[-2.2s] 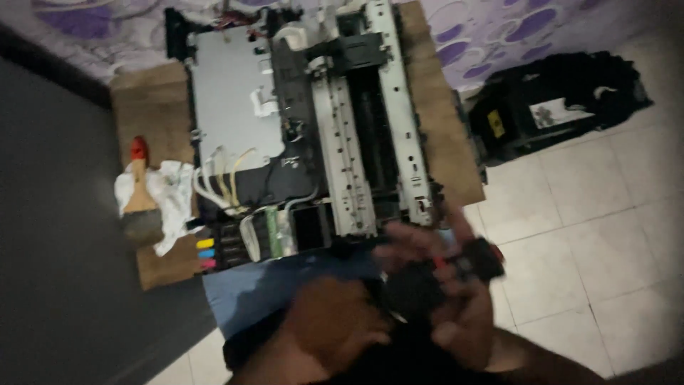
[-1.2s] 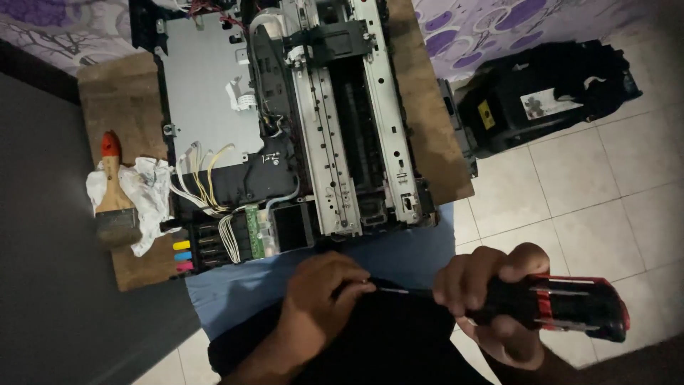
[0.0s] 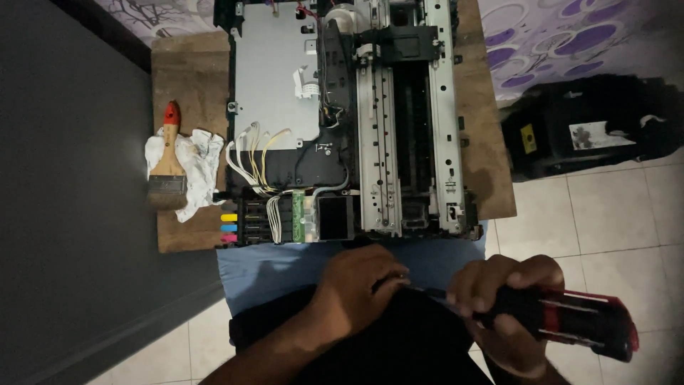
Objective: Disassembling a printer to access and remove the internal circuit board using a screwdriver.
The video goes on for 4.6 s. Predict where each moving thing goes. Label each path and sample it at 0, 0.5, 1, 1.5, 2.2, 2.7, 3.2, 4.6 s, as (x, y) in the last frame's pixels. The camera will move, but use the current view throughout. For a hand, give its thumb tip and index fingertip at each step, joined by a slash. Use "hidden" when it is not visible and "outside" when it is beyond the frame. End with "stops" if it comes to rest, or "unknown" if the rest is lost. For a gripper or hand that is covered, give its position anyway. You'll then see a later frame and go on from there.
black and red multi-bit screwdriver: (538, 313) (545, 308) (536, 310) (527, 311) (529, 300) (492, 297) (522, 257) (529, 243)
small silver screw: (404, 282) (406, 279) hidden hidden (406, 279) (405, 274) (404, 268) (398, 266)
left hand: (401, 284)/(403, 276) (404, 287)/(403, 277) (399, 283)/(404, 276) (407, 298)/(406, 289) (406, 286)/(403, 278) (403, 281)/(394, 274) (406, 276)/(399, 265) (399, 286)/(394, 253)
right hand: (499, 320)/(517, 280) (504, 312)/(523, 273) (490, 318)/(511, 277) (486, 323)/(498, 281) (482, 310)/(498, 270) (441, 303)/(454, 272) (494, 265)/(508, 227) (523, 243)/(523, 214)

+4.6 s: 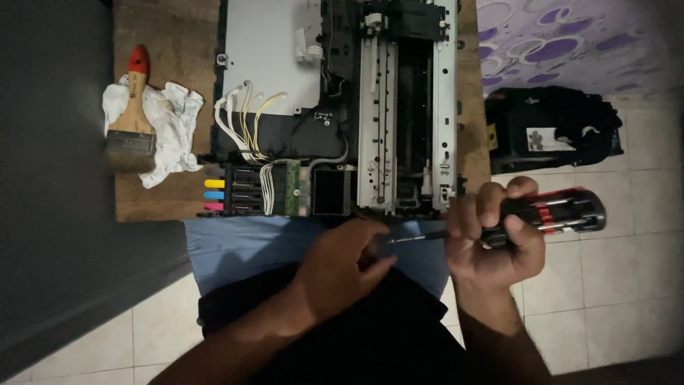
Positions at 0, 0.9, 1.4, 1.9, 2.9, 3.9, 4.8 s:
black and red multi-bit screwdriver: (522, 221) (500, 233) (482, 227) (478, 225) (465, 200) (455, 209) (443, 212)
small silver screw: (391, 242) (384, 218) (379, 219) (378, 222) (380, 222) hidden hidden
left hand: (387, 264)/(385, 231) (382, 268)/(387, 223) (381, 266)/(384, 223) (380, 264)/(386, 224) (383, 262)/(384, 220) (378, 266)/(382, 231) (404, 229)/(413, 205)
right hand: (515, 222)/(519, 193) (447, 227)/(476, 198) (433, 222)/(457, 193) (426, 221)/(453, 191) (470, 208)/(504, 161) (438, 236)/(449, 154) (465, 248)/(453, 181)

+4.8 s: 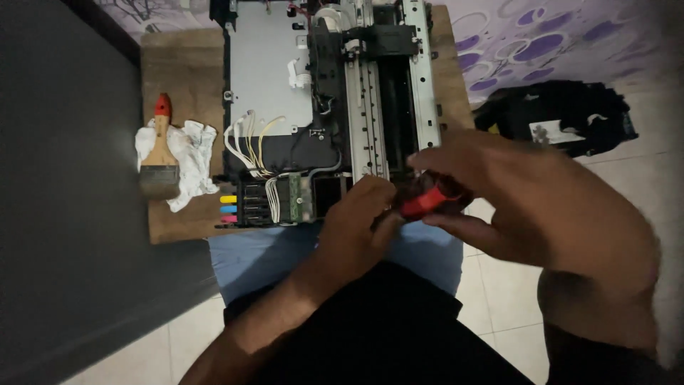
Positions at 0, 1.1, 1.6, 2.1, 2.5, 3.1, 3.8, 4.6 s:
black and red multi-bit screwdriver: (425, 199) (424, 196) (428, 204) (435, 204) (436, 209) (448, 215) (434, 214) (444, 217)
left hand: (395, 220)/(400, 198) (397, 219)/(398, 203) (393, 224)/(401, 201) (398, 235)/(395, 202) (396, 223)/(400, 212) (407, 231)/(402, 214) (395, 225)/(382, 227) (398, 232)/(396, 217)
right hand: (445, 227)/(425, 168) (438, 221)/(402, 181) (428, 243)/(425, 181) (438, 239)/(445, 174) (458, 247)/(435, 191) (422, 254)/(478, 201) (455, 261)/(435, 195) (431, 235)/(439, 175)

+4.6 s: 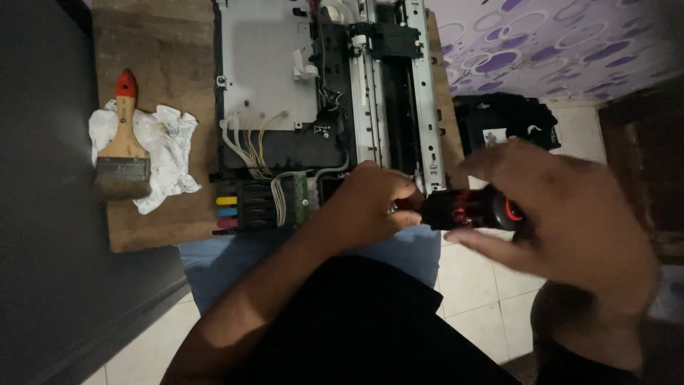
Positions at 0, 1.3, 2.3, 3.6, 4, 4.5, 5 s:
black and red multi-bit screwdriver: (464, 210) (482, 195) (619, 187) (619, 198) (596, 196) (574, 170) (522, 144)
left hand: (410, 225)/(408, 211) (299, 123)/(308, 110) (375, 146)/(373, 141) (450, 194)/(455, 184) (452, 190)/(453, 185) (452, 184)/(463, 150) (417, 159)/(426, 140)
right hand: (456, 226)/(469, 169) (422, 211)/(434, 178) (559, 194)/(570, 161) (544, 206)/(565, 171) (521, 206)/(546, 169) (504, 180)/(544, 140) (473, 165)/(496, 124)

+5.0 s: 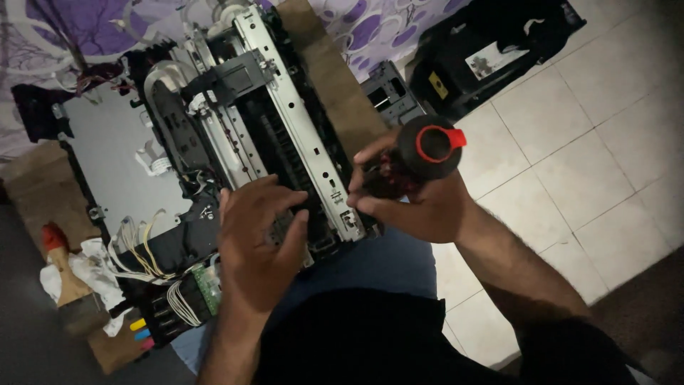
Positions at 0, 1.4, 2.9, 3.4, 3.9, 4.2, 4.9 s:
black and red multi-bit screwdriver: (411, 163) (340, 185) (354, 180) (345, 183) (355, 193) (354, 205) (351, 201)
left hand: (305, 221)/(301, 200) (355, 205)/(359, 170) (356, 200)/(364, 178) (359, 210)/(363, 183) (360, 213)/(364, 173) (345, 203)/(355, 181) (348, 207)/(365, 191)
right hand: (366, 207)/(362, 158) (350, 219)/(328, 158) (368, 215)/(332, 168) (363, 210)/(352, 159) (366, 221)/(356, 184) (369, 227)/(326, 203) (370, 231)/(335, 210)

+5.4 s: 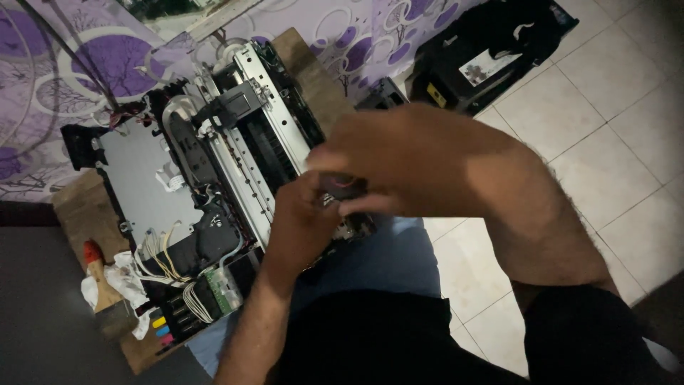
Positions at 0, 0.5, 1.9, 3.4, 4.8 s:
black and red multi-bit screwdriver: (341, 186) (342, 180) (312, 185) (335, 184) (70, 276)
left hand: (355, 204)/(352, 185) (373, 202)/(351, 168) (344, 206)/(344, 167) (342, 201)/(340, 193) (98, 279)/(76, 308)
right hand: (352, 209)/(321, 175) (337, 210)/(327, 161) (347, 201)/(306, 176) (332, 200)/(324, 162) (395, 264)/(378, 190)

